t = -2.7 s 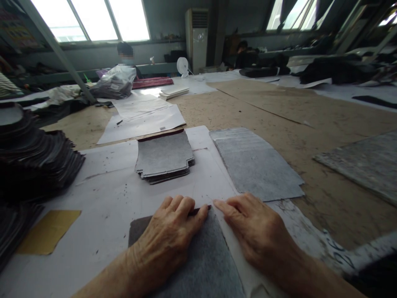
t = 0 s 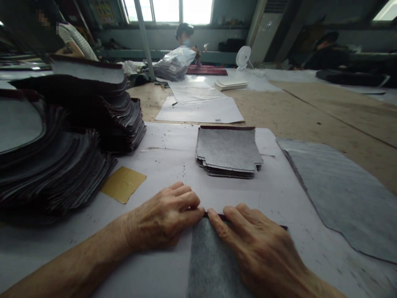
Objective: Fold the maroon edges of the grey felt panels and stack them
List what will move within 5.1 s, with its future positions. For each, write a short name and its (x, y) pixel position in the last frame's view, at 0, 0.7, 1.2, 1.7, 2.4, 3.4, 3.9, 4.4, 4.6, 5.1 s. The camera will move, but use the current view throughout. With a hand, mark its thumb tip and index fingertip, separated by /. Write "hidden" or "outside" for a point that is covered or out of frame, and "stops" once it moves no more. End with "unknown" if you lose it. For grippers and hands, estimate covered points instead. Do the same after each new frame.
grey felt panel with maroon edge: (236, 269) (233, 262) (232, 262) (234, 263) (233, 263) (240, 268) (203, 240) (193, 230) (201, 225) (204, 211)
left hand: (193, 215)/(208, 217) (171, 221)/(185, 234) (177, 230)/(197, 229) (179, 227)/(189, 232) (179, 229)/(195, 232) (199, 230)/(210, 214) (198, 201)/(196, 206) (175, 174)/(175, 181) (176, 174)/(175, 182) (178, 173)/(179, 177)
right hand: (229, 229)/(210, 212) (222, 223)/(199, 211) (221, 225)/(201, 210) (221, 221)/(199, 218) (224, 217)/(208, 210) (243, 238)/(224, 229) unknown

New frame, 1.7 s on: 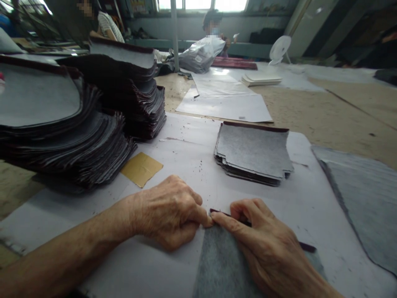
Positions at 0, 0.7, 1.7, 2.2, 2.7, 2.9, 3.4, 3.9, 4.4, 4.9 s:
grey felt panel with maroon edge: (251, 275) (250, 274) (262, 283) (220, 242) (207, 228) (214, 225) (220, 211) (213, 215) (264, 164) (248, 153)
left hand: (193, 222)/(202, 229) (192, 224)/(208, 231) (215, 231)/(228, 217) (219, 200)/(215, 205) (193, 168)/(193, 175) (195, 169)/(193, 176) (197, 168)/(197, 172) (195, 171)/(191, 179) (238, 117)/(230, 125) (227, 113)/(223, 114)
right hand: (239, 226)/(215, 218) (243, 222)/(226, 211) (268, 251)/(244, 236) unknown

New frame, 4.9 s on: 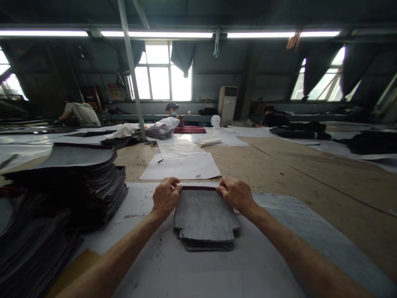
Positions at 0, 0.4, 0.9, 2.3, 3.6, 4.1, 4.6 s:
grey felt panel with maroon edge: (307, 240) (307, 240) (338, 270) hidden outside outside outside
left hand: (179, 181)/(178, 181) (211, 227)/(214, 218) (216, 227)/(213, 211) (288, 256)/(282, 243) outside outside outside
right hand: (218, 185)/(222, 186) (227, 184)/(231, 184) outside/(337, 293) unknown

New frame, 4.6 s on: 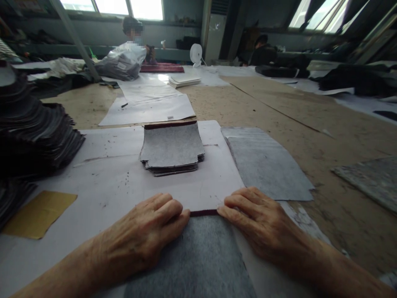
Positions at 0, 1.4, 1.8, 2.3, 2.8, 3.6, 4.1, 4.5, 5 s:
grey felt panel with maroon edge: (192, 262) (181, 271) (182, 272) (174, 272) (171, 271) (160, 262) (160, 263) (160, 262) (161, 274)
left hand: (175, 224)/(192, 220) (176, 227)/(191, 223) (156, 215)/(171, 214) (153, 226)/(167, 227) (130, 221)/(150, 228) (125, 253)/(140, 251) (123, 265)/(144, 246) (124, 272)/(142, 250) (125, 268)/(148, 248)
right hand: (235, 215)/(220, 214) (210, 226)/(194, 218) (206, 223)/(190, 213) (178, 226)/(167, 220) (178, 227)/(167, 223) (159, 227)/(150, 228) (165, 223)/(140, 218) (166, 225)/(140, 217) (167, 212)/(152, 207)

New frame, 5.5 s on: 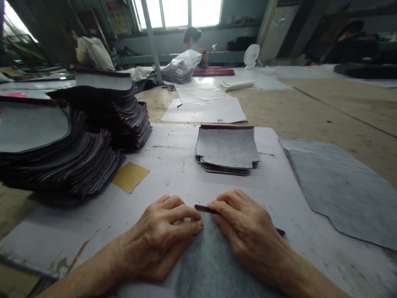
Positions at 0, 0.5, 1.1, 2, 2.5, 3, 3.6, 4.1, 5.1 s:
grey felt panel with maroon edge: (226, 265) (228, 246) (219, 233) (227, 222) (236, 162) (223, 151) (227, 148) stops
left hand: (189, 234)/(207, 231) (201, 220)/(212, 219) (188, 186)/(182, 199) (190, 188)/(182, 201) (214, 119)/(207, 129) (207, 122)/(204, 125) (236, 158)/(237, 151) (275, 181)/(279, 175) (320, 189)/(321, 179)
right hand: (221, 211)/(209, 210) (219, 218)/(210, 216) (251, 209)/(239, 194) (261, 187)/(266, 194) (272, 127)/(273, 139) (250, 129)/(253, 134) (290, 142)/(291, 143) (339, 202)/(341, 208) unknown

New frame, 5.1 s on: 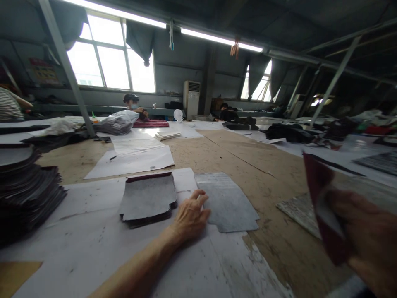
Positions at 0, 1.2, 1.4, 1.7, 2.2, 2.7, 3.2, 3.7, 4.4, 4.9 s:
grey felt panel with maroon edge: hidden (130, 296) (128, 289) (130, 286) (139, 276) (144, 268) (129, 296) outside outside (75, 293)
left hand: (207, 209)/(210, 201) (147, 253)/(160, 257) (146, 260)/(158, 263) (145, 264)/(155, 268) (144, 263)/(160, 263) (143, 262)/(160, 262) (143, 264)/(159, 265) (137, 261)/(156, 252) (121, 271)/(138, 261) (103, 266)/(122, 263)

